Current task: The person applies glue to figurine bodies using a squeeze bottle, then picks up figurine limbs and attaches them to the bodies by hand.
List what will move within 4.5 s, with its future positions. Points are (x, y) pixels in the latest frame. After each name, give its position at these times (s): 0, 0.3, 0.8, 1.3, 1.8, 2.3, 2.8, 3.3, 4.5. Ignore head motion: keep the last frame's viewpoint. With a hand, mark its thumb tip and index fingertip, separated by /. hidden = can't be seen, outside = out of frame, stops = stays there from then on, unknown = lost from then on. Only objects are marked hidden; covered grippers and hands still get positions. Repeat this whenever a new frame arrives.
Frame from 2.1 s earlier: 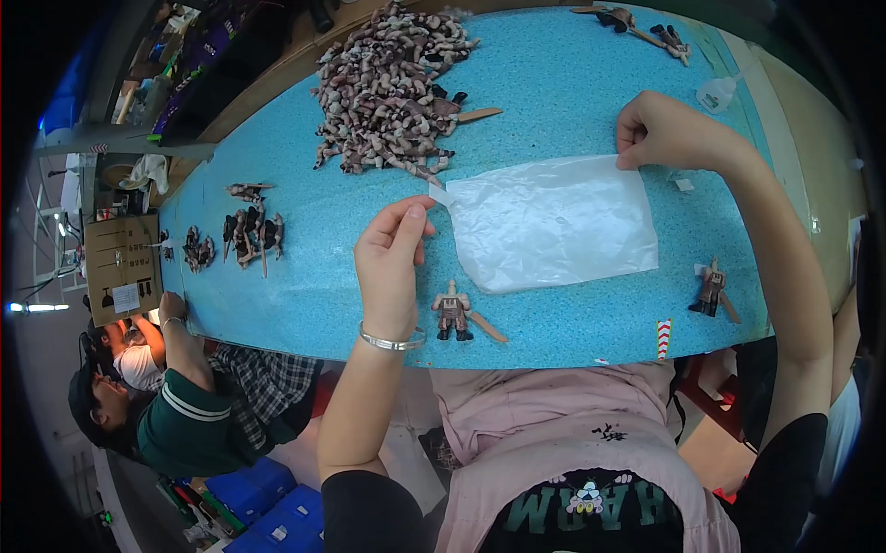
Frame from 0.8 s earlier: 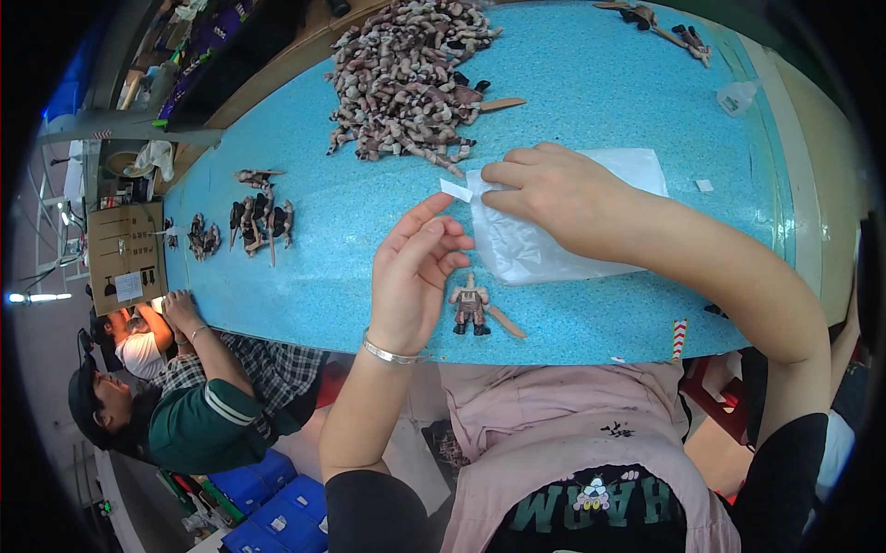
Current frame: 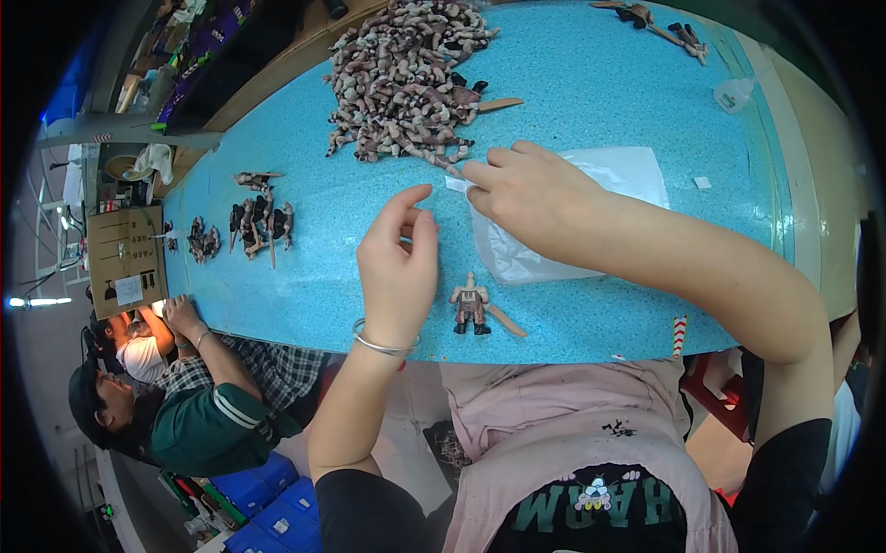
headless figurine body with sword: (723, 285) (723, 285) (723, 285) (723, 282) (751, 271) (748, 260) (745, 259) (743, 258) hidden
small white tape piece: (702, 182) (702, 182) (702, 182) (687, 181) (644, 148) (634, 152) (650, 156) stops
small white tape piece: hidden hidden (709, 267) (709, 267) (709, 267) (709, 267) (709, 267) (716, 270) (670, 259)
left hand: (435, 218)/(437, 191) (445, 223)/(445, 187) (609, 192)/(619, 178) (675, 175)/(653, 164) (634, 143)/(608, 148) (614, 149)/(601, 136) (692, 263)/(696, 248) (697, 277)/(700, 275) (655, 256)/(650, 248)
right hand: (505, 211)/(492, 196) (488, 210)/(478, 202) (709, 169)/(703, 161) (703, 289)/(726, 241) (734, 274)/(748, 240) (726, 282)/(731, 265) stops

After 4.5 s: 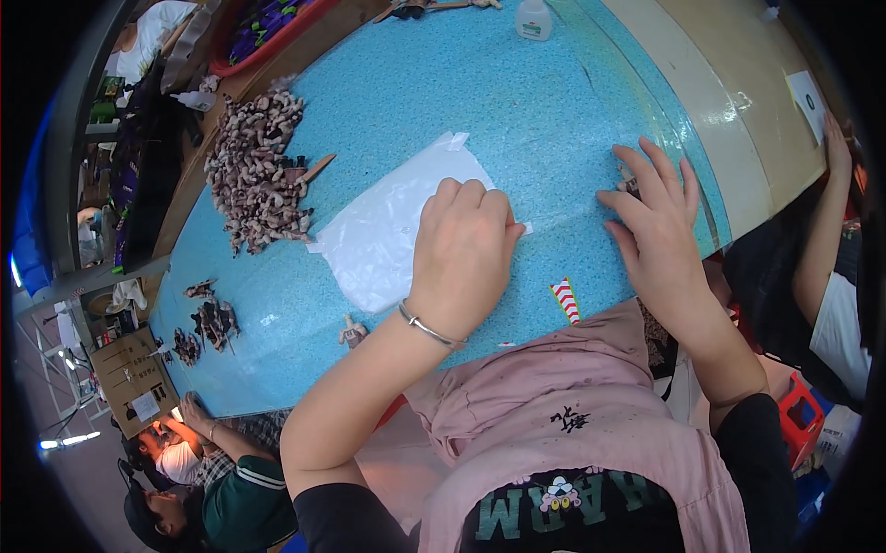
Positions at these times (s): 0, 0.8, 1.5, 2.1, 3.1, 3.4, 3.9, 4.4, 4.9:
headless figurine body with sword: hidden (635, 189) (420, 322) (405, 320) (398, 328) stops
left hand: (515, 231)/(499, 227) (538, 281)/(525, 230) (383, 370)/(325, 340) (388, 361)/(342, 321) (496, 367)/(503, 363) (478, 365)/(487, 364) (444, 357)/(450, 356) (358, 396)/(367, 394) (313, 186)/(302, 169)

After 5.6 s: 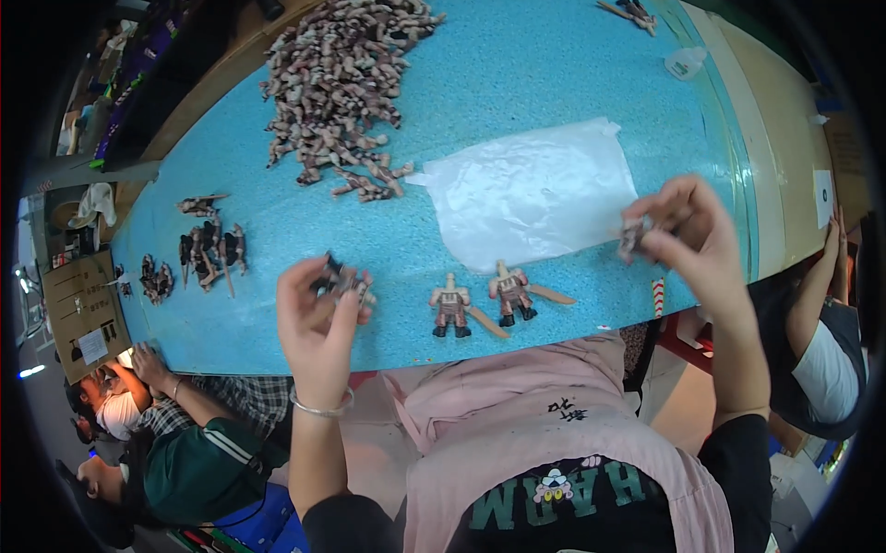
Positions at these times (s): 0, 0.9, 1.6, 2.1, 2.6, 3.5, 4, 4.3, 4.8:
small glue squeeze bottle: (684, 62) (684, 62) (684, 62) (684, 62) (684, 62) (684, 62) (710, 140) (622, 258) (512, 349)
headless figurine body with sword: (346, 285) (372, 325) (390, 317) stops
headless figurine body with sword: (637, 235) (618, 276) (579, 271) stops
headless figurine body with sword: (635, 11) (635, 11) (635, 11) (573, 24) (595, 28) (624, 257) stops
left hand: (352, 297)/(322, 258) (369, 356)/(376, 313) (231, 515)/(331, 409) unknown
right hand: (647, 236)/(657, 205) (625, 307)/(618, 260) (606, 51)/(606, 14) (584, 32)/(557, 6) (590, 52)/(587, 18) (701, 84)/(734, 65) (702, 130)/(686, 116) (626, 261)/(612, 218) (498, 343)/(509, 320)

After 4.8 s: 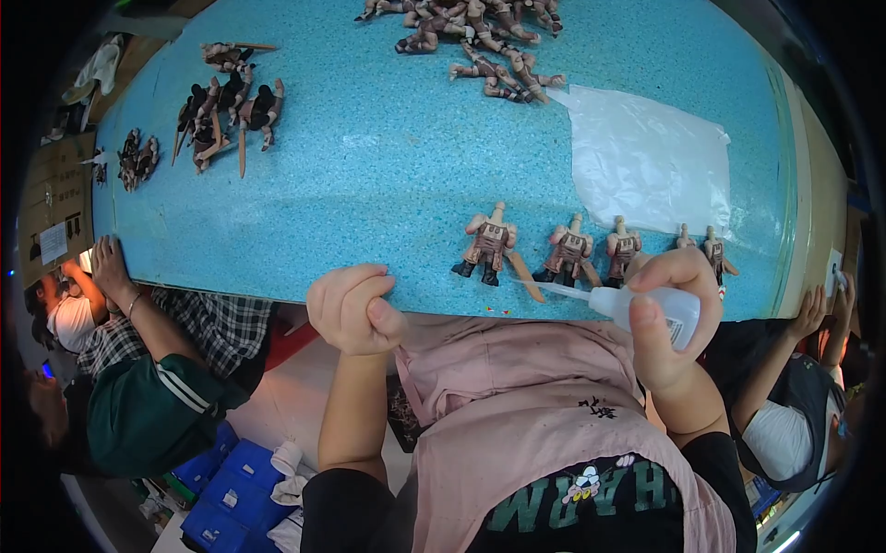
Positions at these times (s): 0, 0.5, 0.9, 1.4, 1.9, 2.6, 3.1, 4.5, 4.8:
small glue squeeze bottle: (651, 312) (625, 308) (626, 307) (674, 309) (689, 316) (701, 324) (727, 325) (752, 330) (749, 331)
left hand: (378, 290)/(385, 278) (377, 296)/(384, 283) (372, 295)/(381, 285) (368, 296)/(376, 283) (359, 293)/(367, 278) (354, 292)/(361, 279) (345, 290)/(354, 275) (323, 286)/(335, 272) (322, 285)/(335, 270)
right hand: (628, 303)/(643, 281) (590, 302)/(605, 282) (585, 299)/(601, 285) (644, 301)/(655, 285) (660, 308)/(671, 295) (673, 316)/(685, 302) (708, 312)/(716, 302) (744, 315)/(747, 309) (740, 316)/(744, 311)

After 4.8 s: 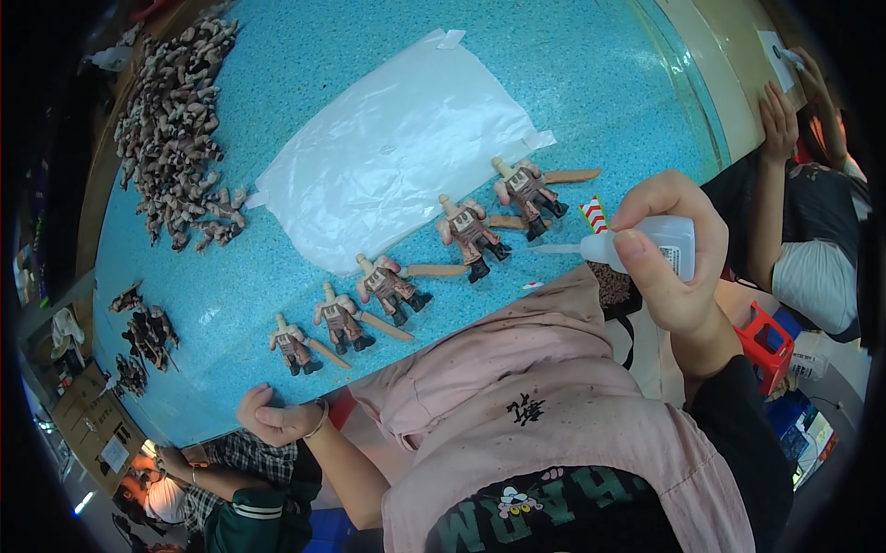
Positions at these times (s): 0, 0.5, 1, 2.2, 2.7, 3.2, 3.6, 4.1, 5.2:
small glue squeeze bottle: (647, 247) (707, 228) (700, 224) outside outside outside outside stops
figurine limbs: hidden hidden hidden (276, 193) (268, 188) (258, 182) (250, 177) (457, 92) (468, 329)
left hand: (255, 409)/(264, 391) (254, 409)/(262, 392) (254, 409)/(261, 392) (278, 398)/(286, 385) (254, 412)/(261, 386) (273, 407)/(283, 392) (274, 406)/(285, 390) (274, 401)/(280, 387) (324, 376)/(281, 337)
right hand: (613, 240)/(620, 226) (681, 211)/(685, 199) (673, 205)/(679, 194) outside (241, 102)/(215, 80) (244, 215)/(236, 226) (234, 195)/(214, 189) (421, 112)/(411, 100) (456, 356)/(421, 343)

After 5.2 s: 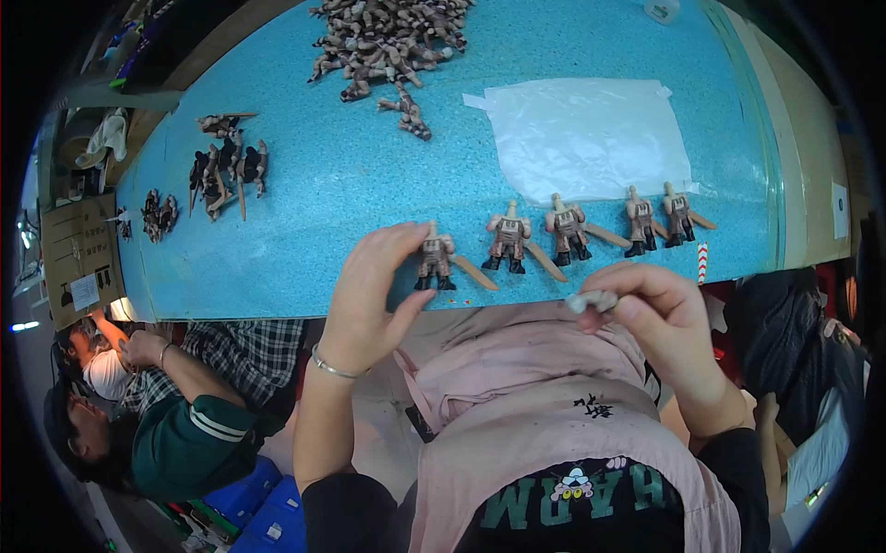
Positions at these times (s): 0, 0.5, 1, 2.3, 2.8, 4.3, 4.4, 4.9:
headless figurine body with sword: (435, 256) (497, 321) (499, 319) (502, 330) (535, 359) (500, 301) (494, 275) (229, 190)
figurine limbs: (592, 301) (496, 345) (489, 343) (528, 314) (512, 336) (485, 339) (467, 319) hidden
left hand: (424, 296)/(422, 231) (493, 360)/(489, 286) (494, 365)/(492, 287) (481, 354)/(458, 327) (526, 357)/(529, 323) (522, 365)/(506, 314) (494, 343)/(473, 295) (258, 200)/(244, 175)
right hand: (619, 301)/(588, 284) (518, 359)/(511, 328) (514, 360)/(508, 328) (560, 356)/(553, 299) (548, 354)/(546, 357) (543, 341)/(516, 292) (545, 310)/(516, 263) (401, 125)/(417, 101)

